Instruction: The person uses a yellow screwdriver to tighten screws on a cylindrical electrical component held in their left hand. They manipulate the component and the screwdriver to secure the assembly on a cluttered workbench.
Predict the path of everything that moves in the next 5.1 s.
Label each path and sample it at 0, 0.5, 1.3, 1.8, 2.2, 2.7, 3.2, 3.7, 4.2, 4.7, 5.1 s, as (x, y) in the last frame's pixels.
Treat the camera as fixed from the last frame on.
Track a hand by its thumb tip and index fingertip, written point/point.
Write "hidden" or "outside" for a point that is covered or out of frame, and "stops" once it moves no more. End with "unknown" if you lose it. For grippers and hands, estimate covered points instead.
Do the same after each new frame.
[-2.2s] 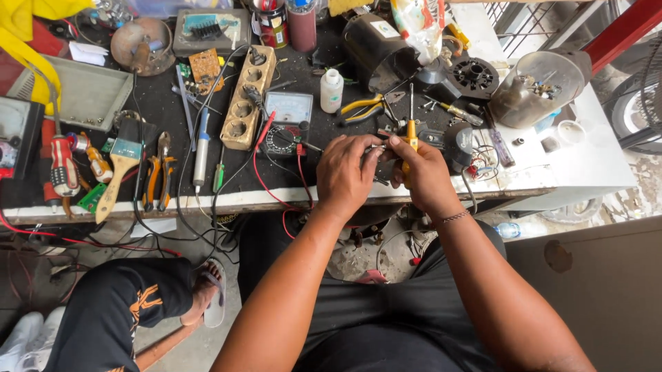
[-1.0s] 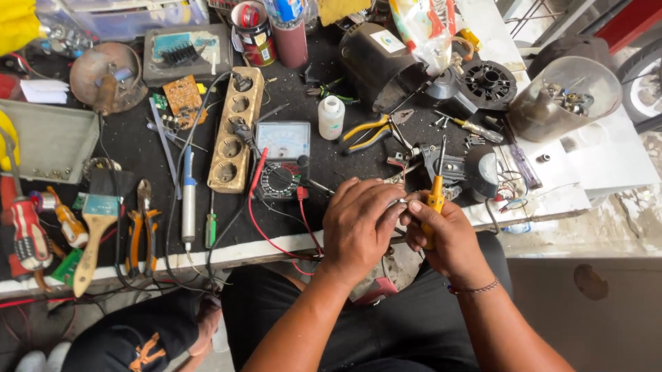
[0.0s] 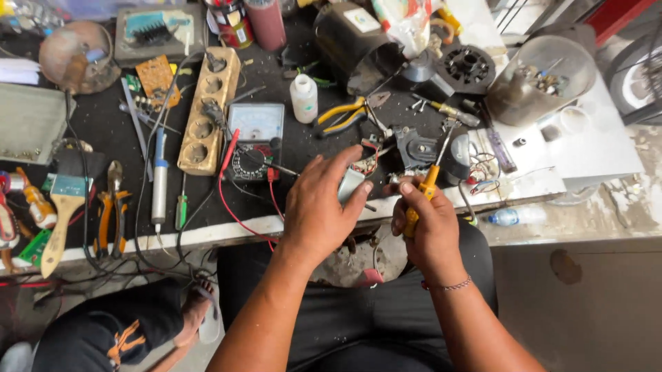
yellow-handled screwdriver: (429, 182) (400, 175) (401, 171) (400, 172) (396, 171) (398, 169) (403, 170) (373, 167) (365, 176) (378, 173) (379, 169)
silver cylindrical motor: (346, 186) (340, 193) (336, 195) (336, 196) (335, 196) (335, 196) (334, 196) (337, 194) stops
small metal screw: (394, 179) (368, 176) (369, 177) (368, 179) (365, 181) (364, 181) (357, 177) (340, 175) stops
left hand: (369, 184)/(360, 145) (360, 187)/(370, 167) (360, 185)/(368, 169) (362, 187)/(366, 173) (361, 186)/(366, 173) (360, 186)/(364, 172) (350, 183)/(357, 166) (336, 177)/(344, 170) stops
right hand: (404, 186)/(400, 182) (377, 182)/(374, 184) (377, 182)/(375, 183) (374, 184)/(373, 185) (374, 183)/(372, 185) (376, 182)/(372, 183) (374, 188)/(377, 184) (358, 186)/(363, 184) (352, 189)/(359, 191) (351, 190)/(359, 188) (356, 186)/(361, 190)

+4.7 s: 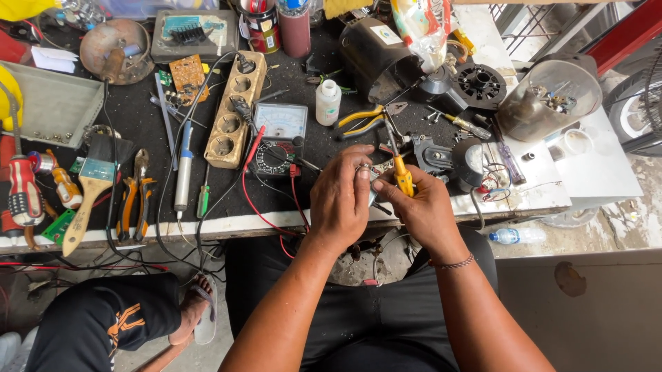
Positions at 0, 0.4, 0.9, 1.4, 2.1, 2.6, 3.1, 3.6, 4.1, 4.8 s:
left hand: (365, 168)/(370, 162) (364, 167)/(372, 162) (365, 168)/(371, 163) (365, 167)/(371, 163) (364, 168)/(369, 165) (350, 161)/(356, 159) (351, 167)/(354, 162) (352, 166)/(355, 162) (353, 166)/(354, 163) (380, 210)/(354, 167)
right hand: (374, 185)/(381, 184) (379, 181)/(383, 186) (380, 178)/(384, 178) (375, 179)/(378, 171) (372, 176)/(376, 165) stops

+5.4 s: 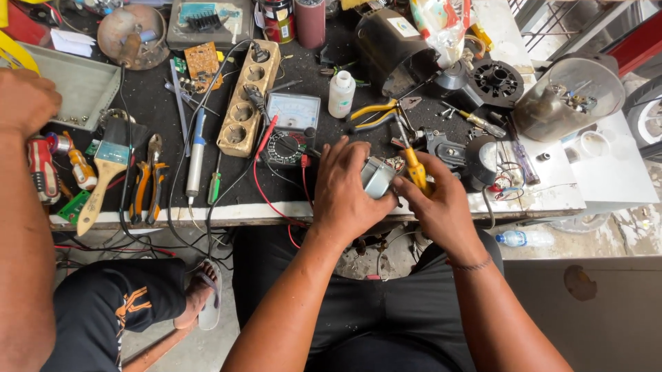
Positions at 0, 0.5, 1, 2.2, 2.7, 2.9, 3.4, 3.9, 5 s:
yellow-handled screwdriver: (413, 163) (430, 215) (430, 211) (439, 204) (442, 197) (439, 198) stops
right hand: (400, 182)/(405, 158) (424, 229)/(429, 207) (425, 222)/(429, 204) (458, 229)/(467, 205) (466, 217)/(473, 197) (480, 208)/(463, 214) (486, 211)/(462, 214) (480, 213)/(463, 214) (480, 215)/(459, 210)

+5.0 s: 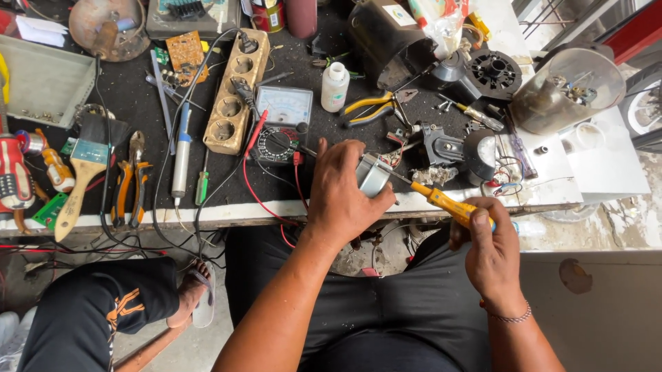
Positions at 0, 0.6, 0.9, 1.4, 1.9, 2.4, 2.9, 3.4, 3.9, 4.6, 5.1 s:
right hand: (481, 213)/(459, 207) (486, 207)/(458, 204) (478, 209)/(458, 205) (480, 212)/(468, 203) (471, 217)/(467, 196) (488, 210)/(457, 216) (465, 221)/(476, 207) (485, 199)/(451, 214) (467, 217)/(472, 195) (460, 222)/(474, 201) (476, 201)/(450, 224)

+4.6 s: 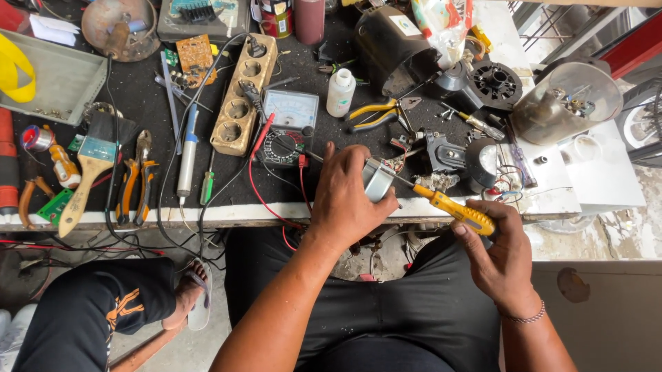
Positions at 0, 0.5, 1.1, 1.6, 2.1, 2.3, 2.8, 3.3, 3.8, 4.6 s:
right hand: (462, 228)/(475, 207) (477, 208)/(451, 230) (453, 223)/(450, 195) (458, 209)/(441, 206) (463, 198)/(440, 201) (453, 212)/(442, 198) (451, 205)/(438, 186) (438, 205)/(424, 190) (433, 206)/(424, 192) (444, 206)/(435, 184)

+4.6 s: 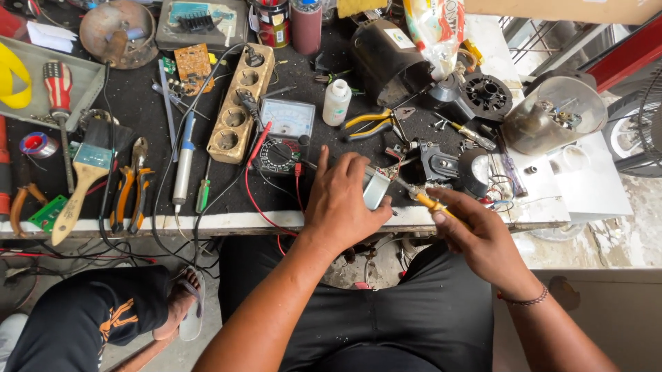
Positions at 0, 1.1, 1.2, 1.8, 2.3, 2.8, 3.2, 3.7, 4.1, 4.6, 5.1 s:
yellow-handled screwdriver: (432, 205) (443, 235) (441, 236) (421, 236) (401, 230) (401, 225) (401, 224) (403, 227) (404, 233) (451, 238) (459, 240)
silver cylindrical motor: (366, 186) (361, 185) (361, 186) (356, 178) (356, 177) (355, 179) (356, 177) (354, 178) (358, 180) (359, 176) (370, 172)
left hand: (384, 202)/(368, 164) (375, 215)/(339, 164) (375, 215)/(340, 163) (368, 206)/(340, 180) (368, 204)/(337, 178) (369, 205)/(338, 179) (365, 206)/(338, 179) (365, 204)/(335, 173) (368, 208)/(341, 177) (376, 197)/(344, 140) (381, 178)/(346, 137)
right hand: (437, 214)/(428, 193) (442, 251)/(439, 228) (439, 252)/(436, 230) (417, 250)/(416, 226) (397, 237)/(396, 212) (401, 234)/(393, 217) (401, 234)/(387, 215) (388, 234)/(384, 217) (402, 241)/(393, 213) (448, 241)/(445, 236) (452, 244)/(442, 229)

